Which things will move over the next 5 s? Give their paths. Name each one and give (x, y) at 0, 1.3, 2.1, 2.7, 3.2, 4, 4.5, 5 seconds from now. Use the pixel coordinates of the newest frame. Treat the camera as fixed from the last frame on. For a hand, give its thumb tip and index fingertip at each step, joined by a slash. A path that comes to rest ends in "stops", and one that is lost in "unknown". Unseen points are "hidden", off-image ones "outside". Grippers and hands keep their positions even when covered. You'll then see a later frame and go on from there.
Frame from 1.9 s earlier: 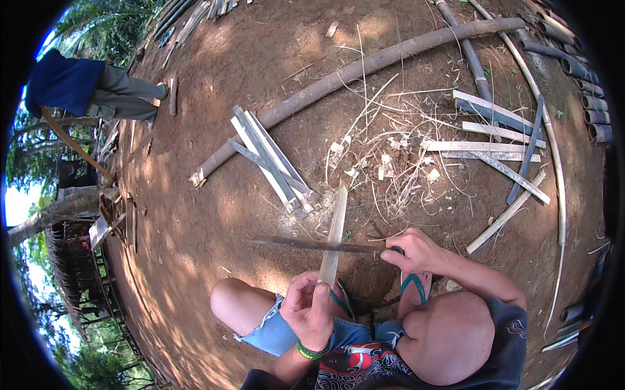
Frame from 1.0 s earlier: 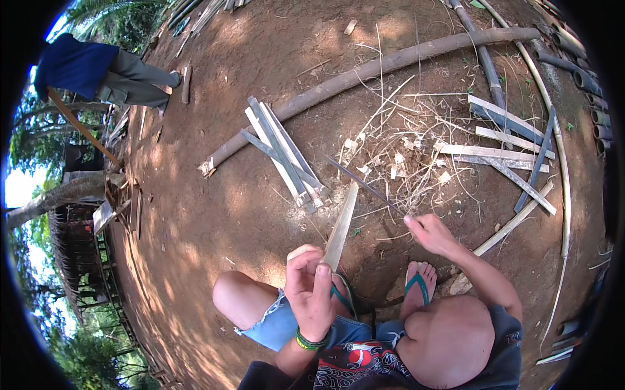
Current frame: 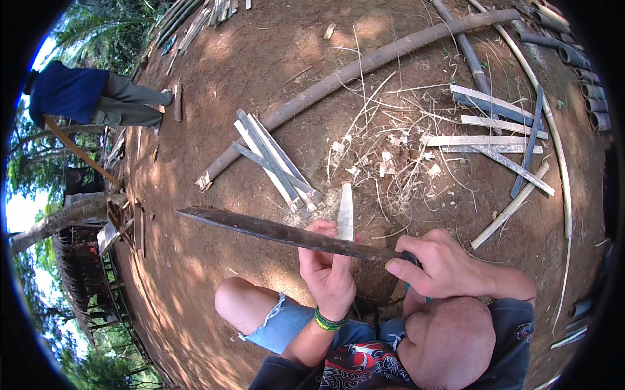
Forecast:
machete with dark blade: (303, 239) (330, 231) (349, 193) (348, 191) (305, 245) (308, 248) (311, 245) (317, 238)
flat split bamboo strip: (346, 213) (348, 218) (346, 225) (339, 227) (338, 221) (340, 219) (342, 219) (339, 224)
left hand: (348, 241)/(328, 228) (321, 215)/(293, 173) (342, 267)/(331, 266) (333, 264)/(320, 253) (335, 251)/(322, 247) (335, 253)/(324, 247) (291, 237)/(252, 162) (324, 293)/(289, 271)
right hand: (388, 269)/(406, 262) (389, 247)/(410, 245) (376, 204)/(395, 214) (390, 219)/(403, 239) (386, 269)/(407, 262) (389, 273)/(417, 259) (394, 271)/(417, 263) (385, 258)/(407, 254)

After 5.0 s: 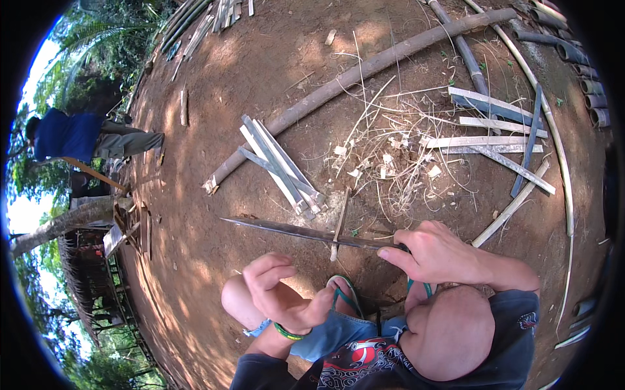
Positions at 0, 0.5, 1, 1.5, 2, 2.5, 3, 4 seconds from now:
machete with dark blade: (320, 236) (344, 199) (347, 222) (350, 216) (352, 220) (372, 205) (376, 212) (362, 226)
flat split bamboo strip: (341, 222) (337, 222) (317, 238) (320, 241) (317, 249) (326, 231) (324, 232) (336, 239)
left hand: (325, 286)/(293, 264) (325, 251)/(317, 255) (283, 255)/(279, 255) (288, 265)/(280, 266) (283, 273)/(275, 273) (290, 261)/(283, 259) (285, 261)/(276, 262) (299, 267)/(294, 267)
right hand: (384, 255)/(407, 251) (382, 209)/(404, 218) (381, 233)/(398, 243) (379, 235)/(394, 254) (398, 244)/(415, 253) (400, 223)/(413, 234) (403, 236)/(415, 246) (404, 245)/(415, 257)

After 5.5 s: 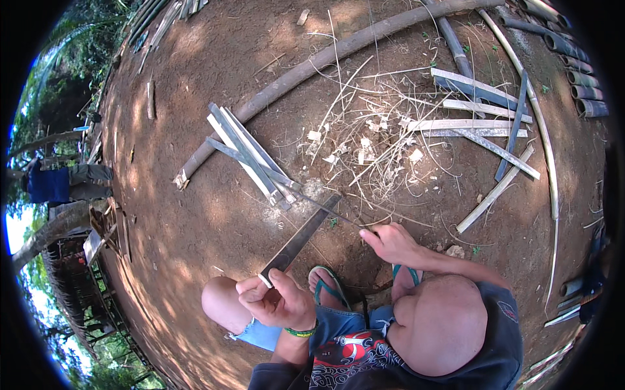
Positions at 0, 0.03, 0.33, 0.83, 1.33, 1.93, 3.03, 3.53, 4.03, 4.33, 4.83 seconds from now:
machete with dark blade: (332, 213) (323, 217) (324, 221) (359, 210) (365, 205) (364, 210) (374, 188) (353, 138) (376, 99) (332, 101) (313, 214)
flat split bamboo strip: (303, 236) (304, 236) (299, 237) (303, 234) (307, 234) (302, 236) (306, 243) (302, 208) (353, 205) (344, 160) (332, 174)
left hand: (272, 269)/(269, 287) (272, 270)/(268, 288) (265, 268)/(262, 284) (271, 263)/(264, 278) (273, 263)/(269, 279) (266, 269)/(262, 284) (261, 289)/(263, 299) (261, 286)/(262, 289) (302, 267)/(315, 253) (350, 231)/(328, 203) (342, 228)/(332, 209)
right hand: (368, 231)/(379, 237) (365, 236)/(375, 238) (369, 245)/(380, 247) (385, 234)/(399, 242) (389, 230)/(403, 238) (392, 230)/(403, 238) (402, 220)/(409, 239) (361, 200)/(360, 203) (358, 171)/(363, 173) (342, 181)/(348, 178) (374, 194)/(376, 184)

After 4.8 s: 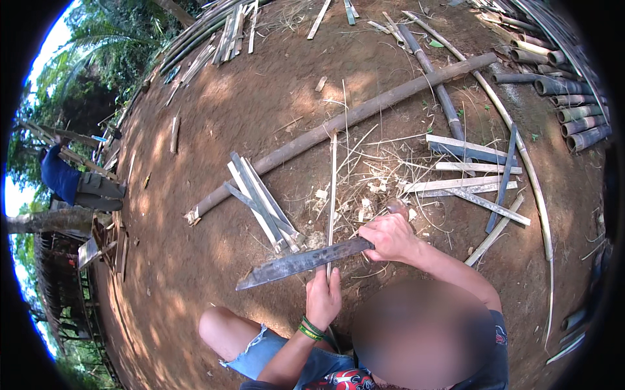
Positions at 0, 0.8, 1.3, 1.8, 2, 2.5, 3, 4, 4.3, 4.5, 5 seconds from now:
machete with dark blade: (312, 259) (316, 264) (343, 208) (315, 275) (330, 240) (323, 271) (366, 154) (324, 234) (339, 189) (365, 160) (365, 142)
flat split bamboo strip: (331, 226) (341, 242) (340, 259) (333, 251) (328, 251) (324, 249) (335, 261) (337, 260) (340, 264) (342, 264) (354, 263)
left hand: (336, 272)/(329, 256) (350, 283)/(346, 259) (342, 301)/(335, 277) (335, 281)/(344, 271) (332, 281)/(341, 269) (332, 281)/(339, 270) (337, 304)/(345, 291) (335, 299)/(343, 291) (334, 309)/(342, 299) (331, 312)/(337, 300) (345, 297)/(350, 291)
right hand: (366, 245)/(368, 236) (369, 242)/(369, 238) (393, 211)/(396, 207) (368, 267)/(372, 261) (380, 228)/(382, 222) (374, 242)/(378, 235) (402, 183)/(408, 182) (382, 226)/(386, 219) (391, 208)/(394, 203) (400, 192)/(405, 191) (357, 208)/(370, 220)

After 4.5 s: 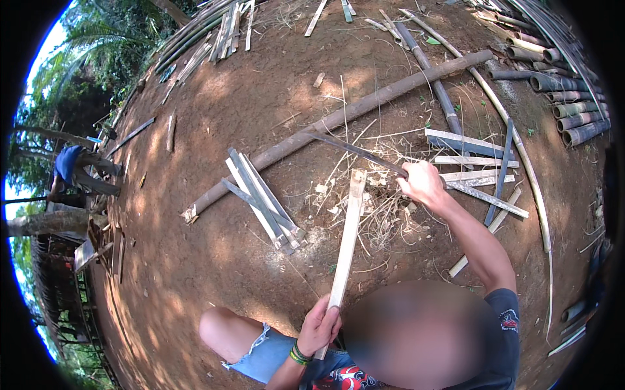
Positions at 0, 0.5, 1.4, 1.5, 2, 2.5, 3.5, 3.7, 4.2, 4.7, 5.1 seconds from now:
machete with dark blade: (364, 154) (367, 135) (318, 230) (341, 188) (360, 159) (326, 186) (320, 199) (333, 198) (343, 176) (326, 198) (333, 192)
flat split bamboo strip: (345, 258) (357, 256) (340, 257) (347, 264) (335, 261) (338, 259) (331, 263) stops
left hand: (335, 307)/(341, 295) (349, 291)/(353, 286) (337, 277)/(335, 255) (341, 286)/(342, 264) (326, 287)/(337, 265) (336, 277)/(339, 255) (327, 281)/(330, 260) (323, 283)/(329, 262) (323, 299)/(328, 274) (334, 283)/(333, 259) (325, 285)/(330, 263)
right hand: (400, 185)/(405, 184) (360, 201)/(372, 213) (377, 232)/(379, 231) (387, 210)/(392, 209) (393, 196)/(396, 200) (386, 201)/(387, 195) (377, 208)/(379, 201) (379, 207)/(382, 200) (389, 195)/(394, 196) (386, 200)/(387, 195) (384, 201)/(388, 199)

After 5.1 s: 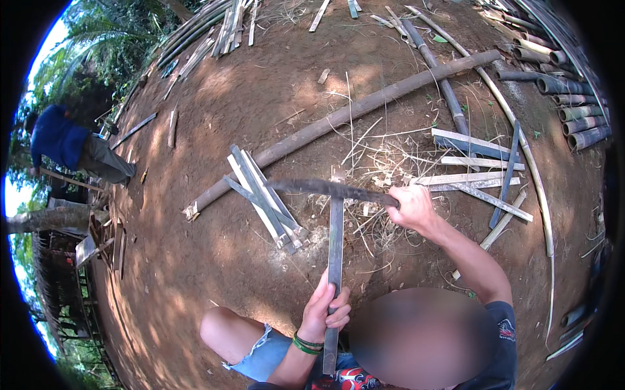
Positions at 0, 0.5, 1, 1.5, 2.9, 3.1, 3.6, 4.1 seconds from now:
machete with dark blade: (340, 190) (336, 235) (329, 231) (340, 177) (381, 116) (339, 192) (305, 243) (355, 163)
flat split bamboo strip: (335, 265) (340, 272) (336, 270) (303, 240) (347, 221) (333, 225) (337, 229) (353, 256)
left hand: (330, 286)/(335, 263) (332, 290)/(338, 269) (327, 290)/(336, 270) (311, 250)/(310, 234) (360, 274)/(340, 242) (351, 263)/(328, 234) (361, 285)/(337, 250) (364, 310)/(347, 272)
right hand: (391, 201)/(396, 199) (390, 210)/(394, 208) (382, 224)/(385, 221) (369, 230)/(375, 235) (380, 182)/(383, 195) (373, 228)/(381, 233) (369, 237)/(373, 234) (391, 196)/(395, 198)

